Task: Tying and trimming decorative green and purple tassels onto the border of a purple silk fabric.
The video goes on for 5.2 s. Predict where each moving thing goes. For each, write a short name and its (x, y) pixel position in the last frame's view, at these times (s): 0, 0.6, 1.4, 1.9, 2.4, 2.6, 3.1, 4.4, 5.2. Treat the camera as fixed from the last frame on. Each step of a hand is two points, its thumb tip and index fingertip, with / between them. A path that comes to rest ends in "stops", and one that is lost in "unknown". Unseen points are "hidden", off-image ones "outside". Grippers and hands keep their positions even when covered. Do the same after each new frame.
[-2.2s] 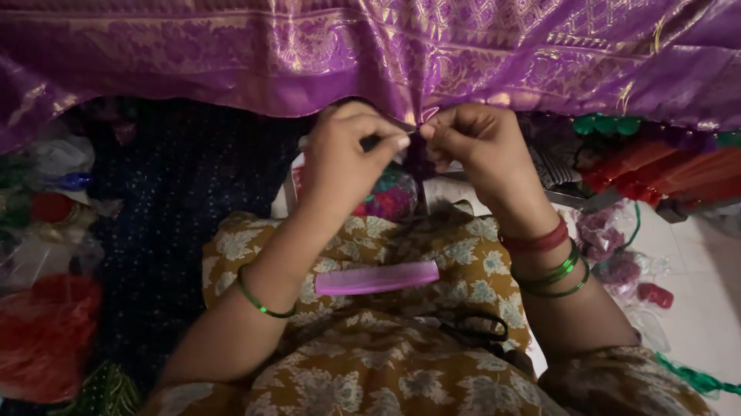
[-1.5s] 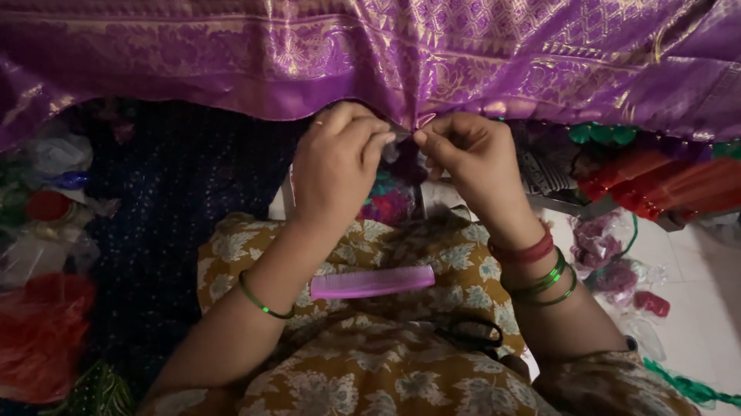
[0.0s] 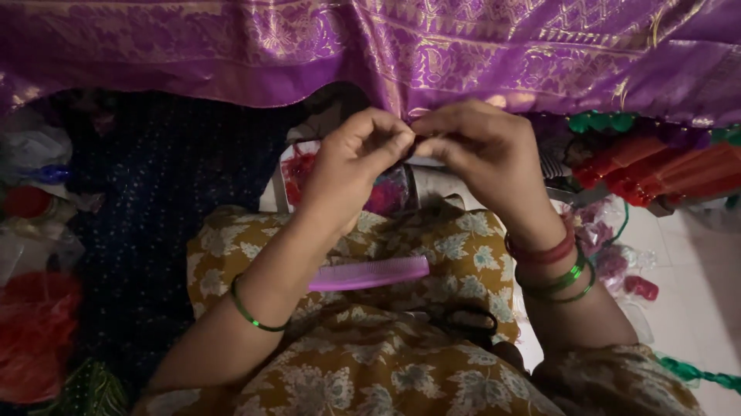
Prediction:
purple silk fabric with gold pattern: (388, 53) (404, 50) (387, 56) (381, 56) (381, 56) (381, 56) (375, 53) (388, 62) (364, 54)
black-handled scissors: (459, 321) (459, 321) (459, 321) (459, 321) (459, 321) (459, 321) (459, 321) (459, 321) (475, 259)
purple silk thread bundle: (405, 156) (412, 133) (393, 176) stops
thin gold thread: (413, 139) (419, 132) (405, 123) (399, 123) (402, 138) (400, 137) hidden (390, 132) (371, 109)
left hand: (409, 141)/(408, 139) (417, 161)/(407, 150) (393, 123)/(390, 96) (384, 121)/(378, 120) (393, 126)/(391, 126) (396, 139)/(398, 134) (390, 132)/(384, 126) (383, 154)/(378, 153) (362, 109)/(356, 115)
right hand: (424, 142)/(418, 126) (424, 145)/(424, 144) (420, 139)/(428, 134) (428, 136)/(415, 123) (417, 154)/(413, 145) (424, 128)/(421, 121) (416, 128)/(399, 112) (435, 285)/(429, 262) (505, 323)/(507, 312)

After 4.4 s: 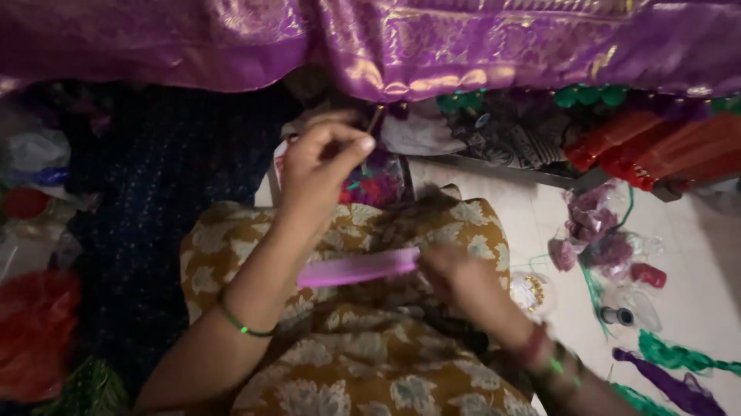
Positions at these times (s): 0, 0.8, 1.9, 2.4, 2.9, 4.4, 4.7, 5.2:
purple silk fabric with gold pattern: (370, 44) (343, 36) (336, 28) (342, 36) (342, 36) (380, 32) (379, 44) (367, 47)
black-handled scissors: (454, 317) (469, 252) (526, 200) (480, 143) (460, 143) (452, 323) stops
purple silk thread bundle: (376, 156) (376, 156) (334, 148) (338, 155) (349, 164) (396, 172) (383, 182) (373, 186)
thin gold thread: (375, 120) (354, 95) hidden hidden hidden hidden hidden hidden
left hand: (368, 144)/(363, 143) (345, 97)/(337, 103) (371, 69)/(373, 88) (361, 116)/(373, 119) (370, 125)/(381, 132) (386, 96)/(401, 105) (382, 126)/(381, 125) (385, 133)/(381, 133)
right hand: (427, 278)/(420, 255) (499, 315)/(501, 304) (546, 246)/(549, 223) (509, 192)/(523, 164) (486, 181)/(491, 152) (418, 149)/(421, 134) (407, 149)/(398, 141) (400, 152)/(395, 145)

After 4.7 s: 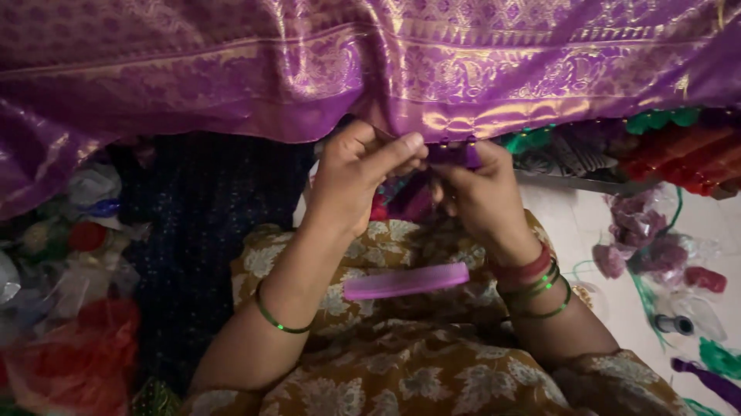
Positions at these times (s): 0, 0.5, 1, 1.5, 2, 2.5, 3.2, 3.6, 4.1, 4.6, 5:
purple silk fabric with gold pattern: (405, 67) (394, 72) (370, 62) (373, 64) (372, 63) (392, 61) (400, 47) (431, 39) (420, 36) (409, 37) (399, 42)
purple silk thread bundle: (415, 194) (410, 197) (388, 187) (418, 167) (442, 123) (418, 148) (417, 150) (403, 168) (390, 164) stops
thin gold thread: hidden hidden hidden hidden hidden hidden hidden (678, 7) outside (636, 32) (559, 57)
left hand: (411, 141)/(410, 140) (414, 147)/(410, 147) (408, 134)/(408, 164) (426, 127)/(441, 142) (421, 139)/(422, 151) (414, 147)/(428, 143) (418, 146)/(411, 142) (406, 137)/(413, 138) (403, 130)/(398, 127) stops
right hand: (437, 161)/(427, 154) (430, 164)/(424, 158) (466, 146)/(477, 148) (456, 119)/(466, 118) (530, 69)/(534, 70) (466, 124)/(433, 130) (432, 116)/(416, 122) (425, 162)/(412, 163) (661, 38)/(672, 31) (622, 114)/(626, 124) (519, 143)/(531, 136)

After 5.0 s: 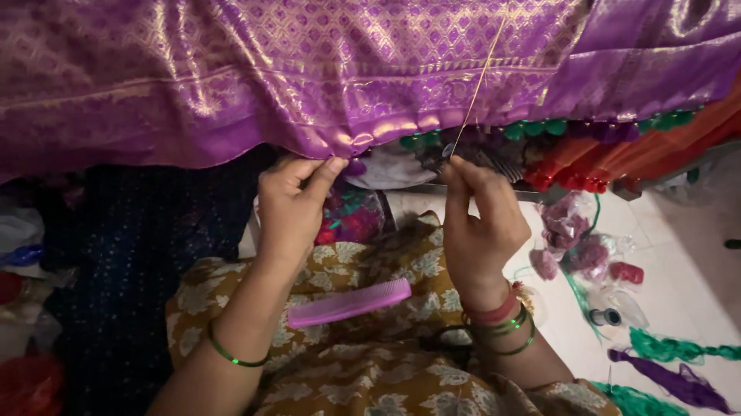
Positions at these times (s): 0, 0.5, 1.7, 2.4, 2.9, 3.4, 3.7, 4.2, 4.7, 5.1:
purple silk fabric with gold pattern: (330, 79) (329, 86) (338, 89) (323, 89) (286, 107) (288, 108) (291, 111) (293, 108) (308, 107) (298, 96)
purple silk thread bundle: (331, 196) (335, 195) (329, 194) (340, 212) (327, 223) (328, 223) (331, 218) (333, 222) (333, 193) (331, 195)
thin gold thread: (477, 90) (424, 213) (522, 92) (425, 146) (393, 183) (367, 213) (353, 229) (349, 237) hidden hidden
left hand: (340, 162)/(336, 154) (341, 164)/(339, 157) (330, 166)/(332, 162) (344, 167)/(348, 168) (318, 161)/(332, 162) (331, 173)/(339, 172) (328, 165)/(345, 165) (329, 164)/(346, 164) (346, 171)/(334, 185) (347, 181)/(348, 171)
right hand: (452, 169)/(461, 162) (438, 191)/(461, 177) (509, 144)/(512, 140) (413, 197)/(412, 187) (523, 213)/(517, 199) (331, 233)/(295, 194) (385, 260)/(377, 213) (424, 254)/(418, 219) (433, 212)/(423, 196) (319, 169)/(313, 159)

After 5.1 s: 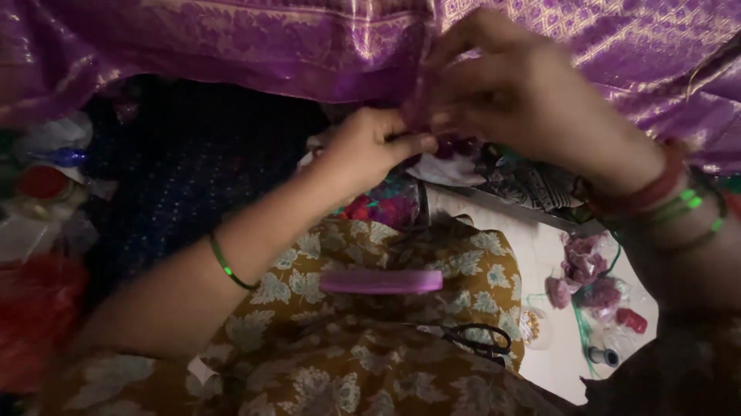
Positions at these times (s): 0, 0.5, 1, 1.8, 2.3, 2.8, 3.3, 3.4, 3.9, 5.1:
purple silk fabric with gold pattern: (411, 49) (410, 44) (422, 50) (439, 40) (431, 34) (454, 53) (442, 55) (444, 57) (449, 52) (455, 45)
purple silk thread bundle: (411, 156) (419, 144) (420, 151) (421, 156) (414, 150) (438, 151) (435, 143) (439, 147) (439, 143) (447, 151)
thin gold thread: hidden hidden (445, 132) hidden hidden hidden (416, 161) (416, 162) (424, 136) (431, 137)
left hand: (434, 145)/(433, 137) (423, 136)/(425, 121) (424, 135)/(427, 132) (429, 136)/(431, 133) (420, 137)/(418, 128) (441, 141)/(441, 136) (428, 135)/(418, 130) (422, 122)/(419, 137) (438, 133)/(432, 131) (441, 144)/(441, 141)
right hand: (436, 119)/(436, 107) (430, 95)/(432, 90) (470, 144)/(464, 143) (454, 129)/(447, 114) (432, 106)/(428, 98) (470, 132)/(472, 130) (453, 127)/(455, 137) (454, 127)/(455, 137) (454, 128)/(453, 132) (463, 139)/(462, 127)

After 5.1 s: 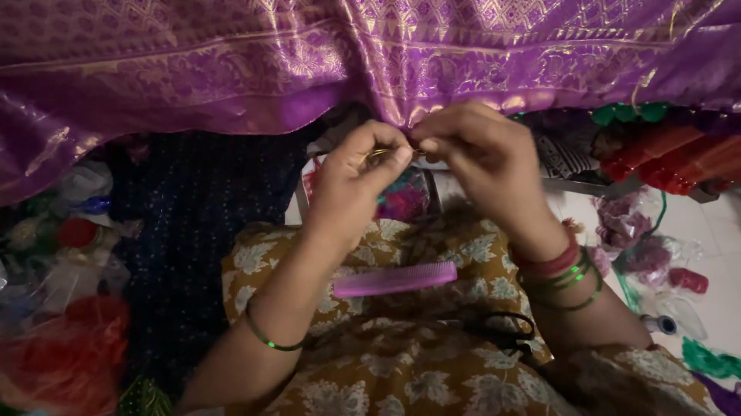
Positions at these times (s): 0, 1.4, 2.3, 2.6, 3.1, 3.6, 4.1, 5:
black-handled scissors: (491, 329) (491, 329) (491, 329) (491, 329) (491, 329) (491, 329) (491, 329) (518, 348)
thin gold thread: (394, 150) (406, 150) (409, 156) (408, 142) (401, 147) (430, 143) (413, 150) (383, 134)
left hand: (407, 154)/(408, 151) (391, 158)/(387, 151) (398, 145)/(400, 136) (399, 143)/(398, 138) (395, 152)/(388, 151) (402, 144)/(396, 142) (390, 161)/(386, 160) (376, 138)/(367, 142)
right hand: (425, 147)/(420, 137) (431, 157)/(427, 148) (430, 163)/(424, 154) (420, 132)/(424, 94) (413, 141)/(405, 127) (452, 143)/(459, 141) (437, 167)/(441, 168) (542, 371)/(537, 361)

